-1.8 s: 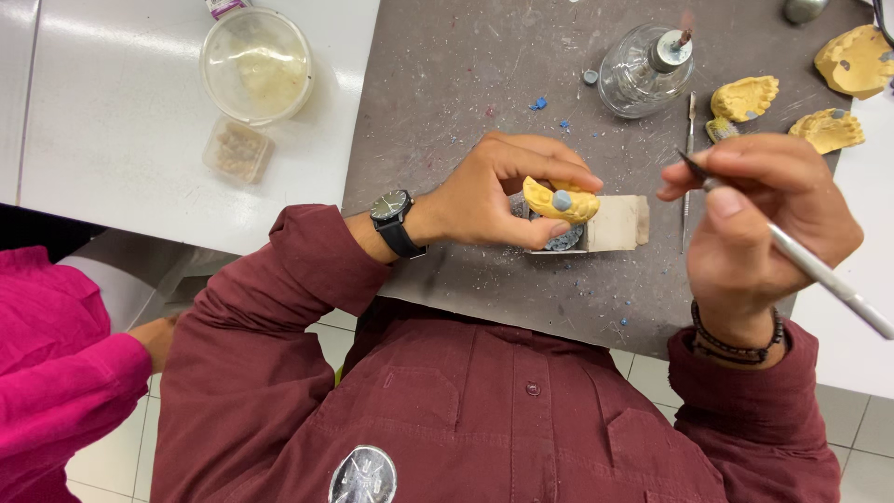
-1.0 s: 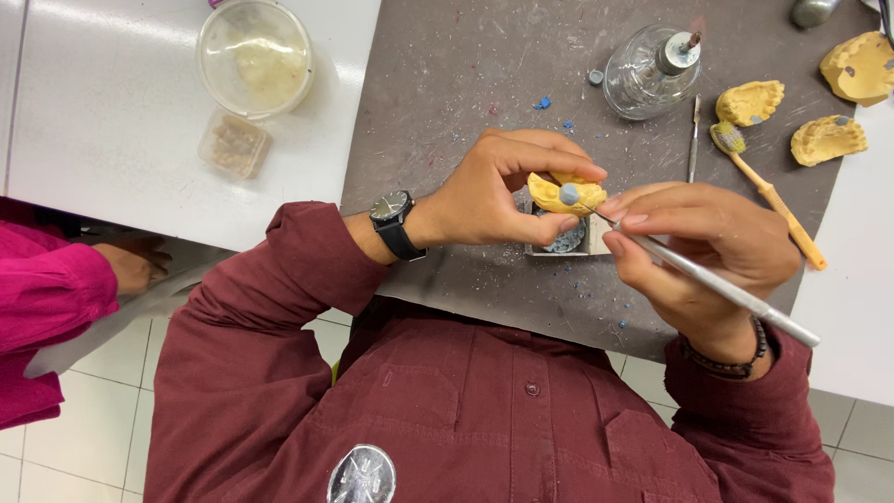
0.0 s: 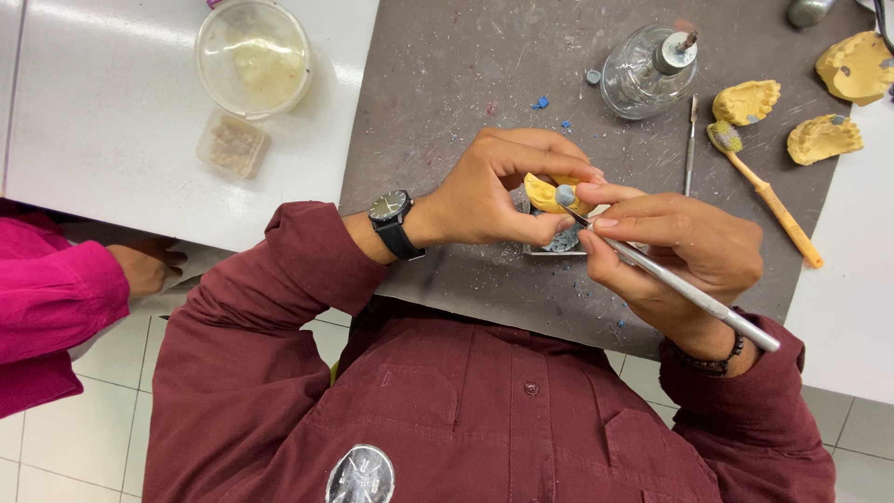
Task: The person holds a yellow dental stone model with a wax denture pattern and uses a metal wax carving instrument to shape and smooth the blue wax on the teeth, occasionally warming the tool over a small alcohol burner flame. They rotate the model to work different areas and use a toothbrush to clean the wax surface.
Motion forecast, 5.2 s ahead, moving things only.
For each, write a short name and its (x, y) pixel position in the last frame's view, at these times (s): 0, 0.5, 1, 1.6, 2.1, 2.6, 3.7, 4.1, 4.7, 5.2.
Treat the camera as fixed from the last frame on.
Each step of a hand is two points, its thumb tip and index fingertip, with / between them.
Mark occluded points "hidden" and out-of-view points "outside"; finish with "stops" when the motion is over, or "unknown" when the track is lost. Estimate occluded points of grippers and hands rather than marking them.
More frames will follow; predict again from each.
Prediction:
yellow dental arch model with blue wax tooth: (557, 194) (557, 194) (556, 193) (557, 191) (556, 194) (561, 193) (560, 173) stops
metal wax carving knife: (672, 279) (671, 282) (674, 281) (676, 283) (687, 276) (710, 288) (678, 260) (667, 282) stops
left hand: (561, 223)/(596, 180) (560, 219)/(595, 179) (557, 222)/(593, 177) (560, 218)/(593, 172) (556, 221)/(595, 172) (567, 222)/(598, 168) (564, 192)/(577, 130) (560, 196)/(579, 136) stops
right hand: (584, 226)/(605, 215) (586, 228)/(609, 220) (581, 227)/(602, 214) (582, 224)/(605, 213) (588, 240)/(604, 225) (610, 240)/(629, 231) (595, 221)/(609, 202) (579, 222)/(600, 215) (579, 222)/(597, 212) (577, 225)/(592, 213)

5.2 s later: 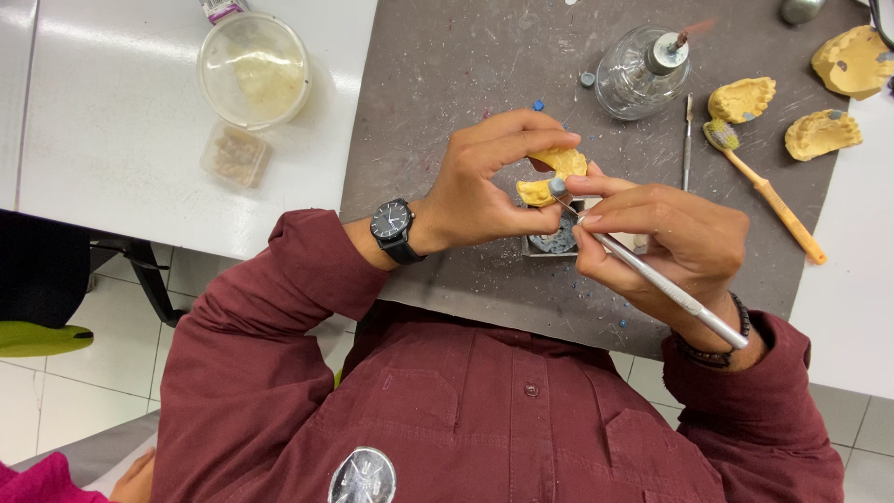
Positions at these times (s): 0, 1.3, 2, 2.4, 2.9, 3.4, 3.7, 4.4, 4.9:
yellow dental arch model with blue wax tooth: (556, 177) (484, 101) (483, 79) (512, 126) (530, 185) (525, 190) (525, 191) (531, 197) (531, 200)
metal wax carving knife: (652, 274) (704, 194) (715, 183) stops
small blue-grey wax tooth crown: (587, 80) (587, 80) hidden hidden (568, 180) (557, 193) (556, 196) (555, 201) (554, 203)
left hand: (557, 199)/(575, 137) (502, 111)/(509, 94) (491, 75)/(529, 39) (527, 146)/(566, 120) (538, 211)/(575, 197) (541, 222)/(570, 212) (540, 222)/(575, 211) (539, 228)/(579, 208) (539, 224)/(586, 198)
right hand: (575, 225)/(589, 213) (712, 163)/(704, 148) (573, 93)/(583, 102) (652, 110)/(672, 90) (571, 194)/(587, 179) (548, 205)/(575, 190) (549, 205)/(575, 190) (564, 206)/(581, 179) (561, 209)/(575, 177)

